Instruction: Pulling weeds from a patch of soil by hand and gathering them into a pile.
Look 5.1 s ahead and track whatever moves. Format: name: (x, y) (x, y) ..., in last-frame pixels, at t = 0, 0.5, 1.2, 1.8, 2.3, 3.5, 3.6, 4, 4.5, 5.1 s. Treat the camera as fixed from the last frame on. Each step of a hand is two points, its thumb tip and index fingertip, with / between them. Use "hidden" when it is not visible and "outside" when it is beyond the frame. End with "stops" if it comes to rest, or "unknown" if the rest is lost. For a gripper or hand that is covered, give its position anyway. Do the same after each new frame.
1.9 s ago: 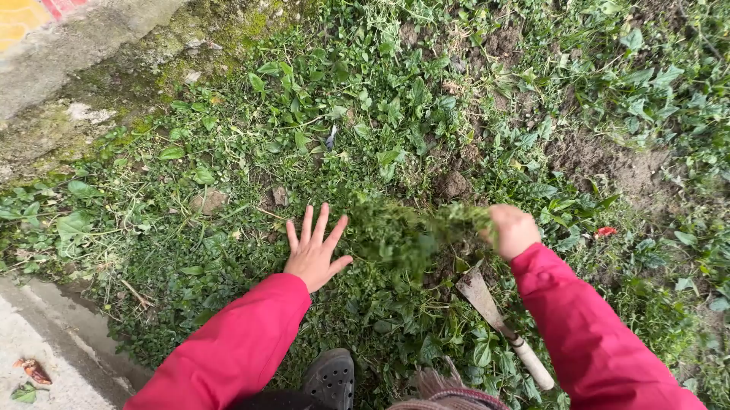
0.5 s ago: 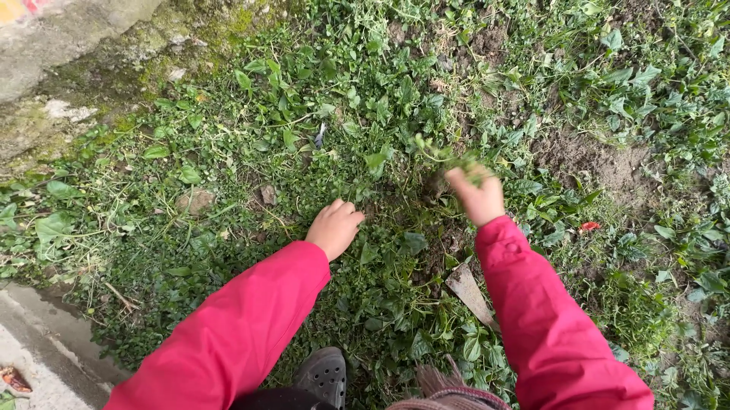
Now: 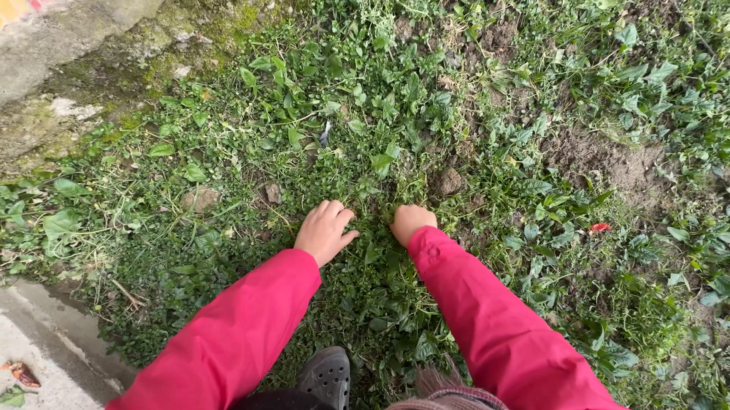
leafy bunch of green weeds: (453, 173) (444, 179) (404, 206) (406, 196) hidden (385, 183) (383, 186) (417, 166) (381, 162) (651, 148)
left hand: (353, 233)/(348, 222) (354, 233)/(348, 223) (354, 235)/(350, 222) (353, 235)/(350, 222) (349, 234)/(349, 222) (349, 236)/(349, 223) (353, 236)/(351, 220) (343, 210)/(342, 184) (331, 199)/(328, 199) (361, 220)/(382, 220)
right hand: (392, 230)/(402, 228) (447, 161)/(451, 169) (393, 227)/(403, 226) (397, 214)/(414, 206) (398, 213)/(406, 214) (397, 203)/(395, 204) (398, 200)/(395, 200) (409, 176)/(406, 179) (379, 190)/(388, 194) (637, 155)/(638, 172)

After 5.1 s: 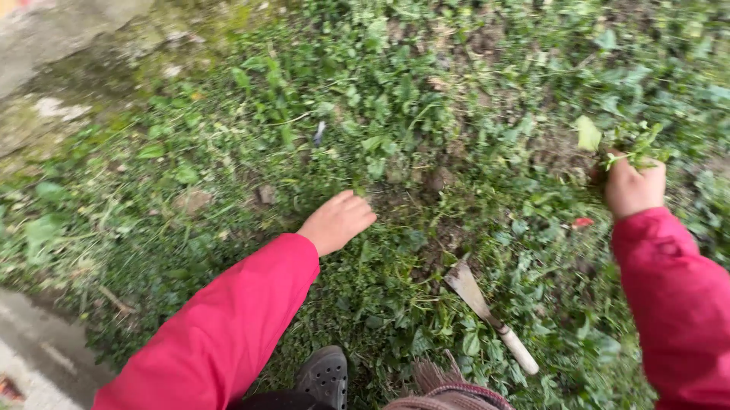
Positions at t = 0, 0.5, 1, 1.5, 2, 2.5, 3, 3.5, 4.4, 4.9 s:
wooden-handled metal weeding blade: (488, 315) (488, 315) (488, 315) (488, 315) (488, 315) (488, 315) (488, 315) (488, 315) (638, 309) (672, 328)
leafy bunch of green weeds: (622, 146) (628, 260) hidden hidden hidden hidden hidden hidden hidden hidden
small bunch of green weeds: hidden hidden (418, 230) (480, 227) (488, 239) (563, 273) (675, 311) hidden hidden hidden
left hand: (349, 220)/(371, 220) (404, 261)/(403, 245) (396, 268)/(411, 264) (408, 328)/(415, 316) (413, 337)/(421, 322) (421, 339)/(428, 325) (426, 336)/(434, 316) (418, 330)/(422, 314) (422, 308)/(419, 294) (414, 309)/(416, 296)
right hand: (610, 153)/(611, 168) (627, 272)/(621, 275) (429, 236)/(412, 223) (510, 263)/(497, 236) (478, 253)/(490, 240) (576, 256)/(574, 253) (663, 307)/(672, 311) (549, 307)/(549, 286) (601, 295)/(611, 301) (456, 315)/(455, 294)

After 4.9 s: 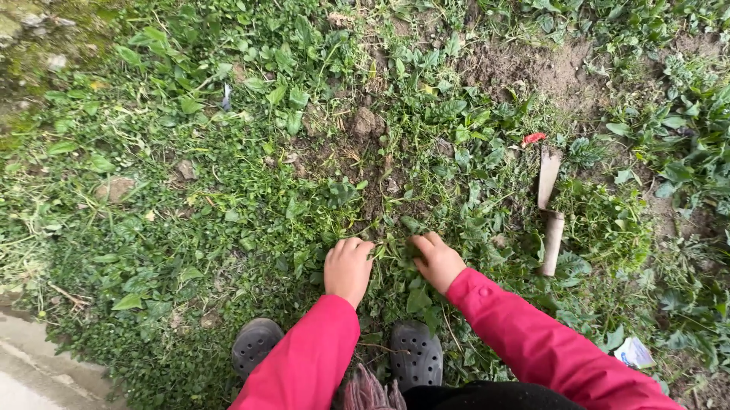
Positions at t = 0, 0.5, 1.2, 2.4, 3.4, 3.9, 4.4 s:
weed clump with muddy roots: (411, 256) (411, 256) (419, 250) (402, 250) (461, 229) (443, 197) (457, 194)
left hand: (369, 262)/(370, 249) (378, 264)/(394, 251) (407, 249)/(399, 244) (393, 315)/(382, 304) (402, 311)/(397, 313) (387, 286)/(383, 280) (396, 287)/(404, 280)
right hand: (417, 262)/(413, 241) (428, 276)/(421, 270) (417, 290)/(418, 261) (403, 262)/(405, 263) (479, 215)/(481, 217) (462, 196)/(465, 202) (465, 200)/(463, 182)

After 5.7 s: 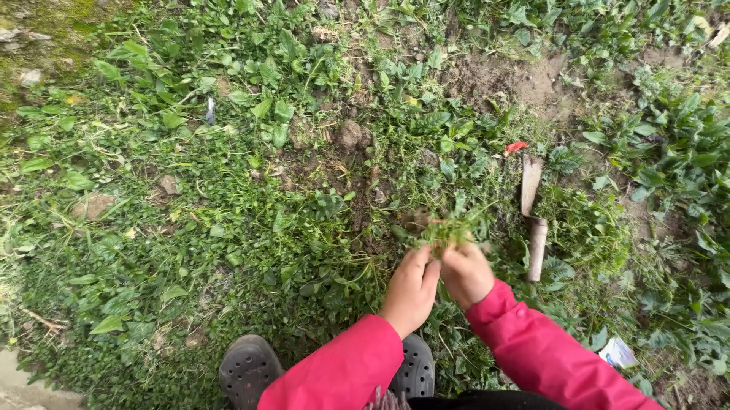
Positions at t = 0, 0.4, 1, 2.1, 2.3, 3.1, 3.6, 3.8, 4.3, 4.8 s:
weed clump with muddy roots: (448, 233) (590, 227) (578, 213) hidden hidden hidden hidden hidden hidden hidden
tuft of thin green weeds: hidden hidden hidden (403, 196) (407, 203) (451, 208) (453, 207) (449, 210) hidden hidden
left hand: (435, 260)/(437, 245) (426, 303)/(431, 278) (395, 314)/(391, 308) (405, 311)/(381, 316) (365, 239)/(363, 235) (382, 228)/(388, 222) (405, 287)/(418, 284) (389, 276)/(399, 268) (270, 252)/(240, 234) (273, 261)/(245, 242)
right hand: (437, 247)/(436, 224) (567, 237)/(577, 231) (449, 249)/(437, 235) (414, 211)/(416, 206) (406, 202)/(417, 206) (458, 212)/(465, 214) (459, 221)/(460, 227) (456, 213)/(456, 219) (397, 212)/(411, 200) (395, 208)/(404, 203)

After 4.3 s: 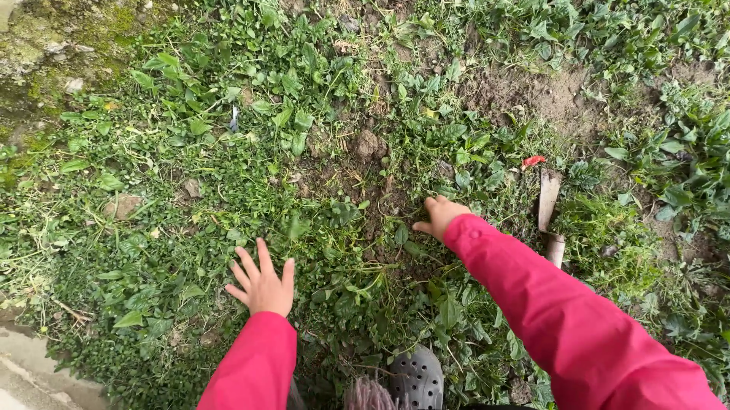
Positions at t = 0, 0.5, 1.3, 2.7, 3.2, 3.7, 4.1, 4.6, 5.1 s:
tuft of thin green weeds: hidden hidden (465, 236) (421, 213) (419, 177) (417, 178) (416, 179) stops
left hand: (290, 260)/(262, 241) (292, 269)/(267, 248) (297, 275)/(271, 253) stops
right hand: (416, 226)/(431, 214) (415, 222)/(424, 217) (474, 226)/(470, 231) (447, 223)/(428, 200) (441, 187)/(433, 168) (442, 183)/(434, 164) (425, 182)/(417, 169) (436, 182)/(431, 174) (430, 177)/(432, 174)

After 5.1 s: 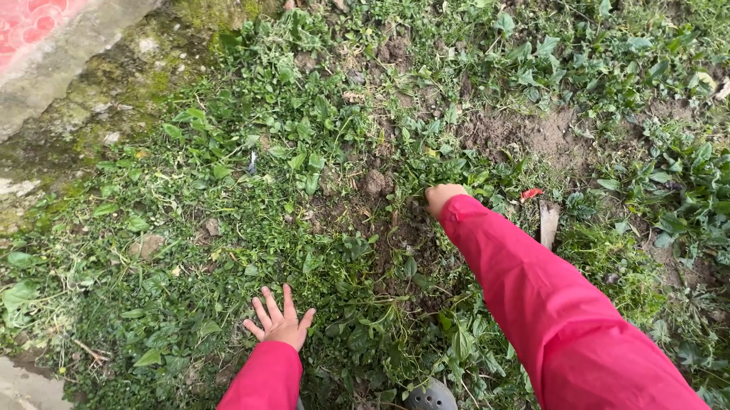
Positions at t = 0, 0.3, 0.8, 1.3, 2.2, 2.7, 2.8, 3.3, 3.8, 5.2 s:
tuft of thin green weeds: (423, 216) (423, 217) (409, 263) (433, 252) (476, 248) (480, 235) (476, 238) (459, 232) (478, 238) hidden
right hand: (434, 209)/(437, 207) (429, 223)/(436, 216) (406, 269)/(414, 277) (433, 258)/(442, 261) (483, 253)/(482, 248) (471, 247)/(488, 237) (459, 255)/(478, 246) (470, 236)/(466, 233) (476, 246)/(484, 237) (444, 239)/(456, 250)

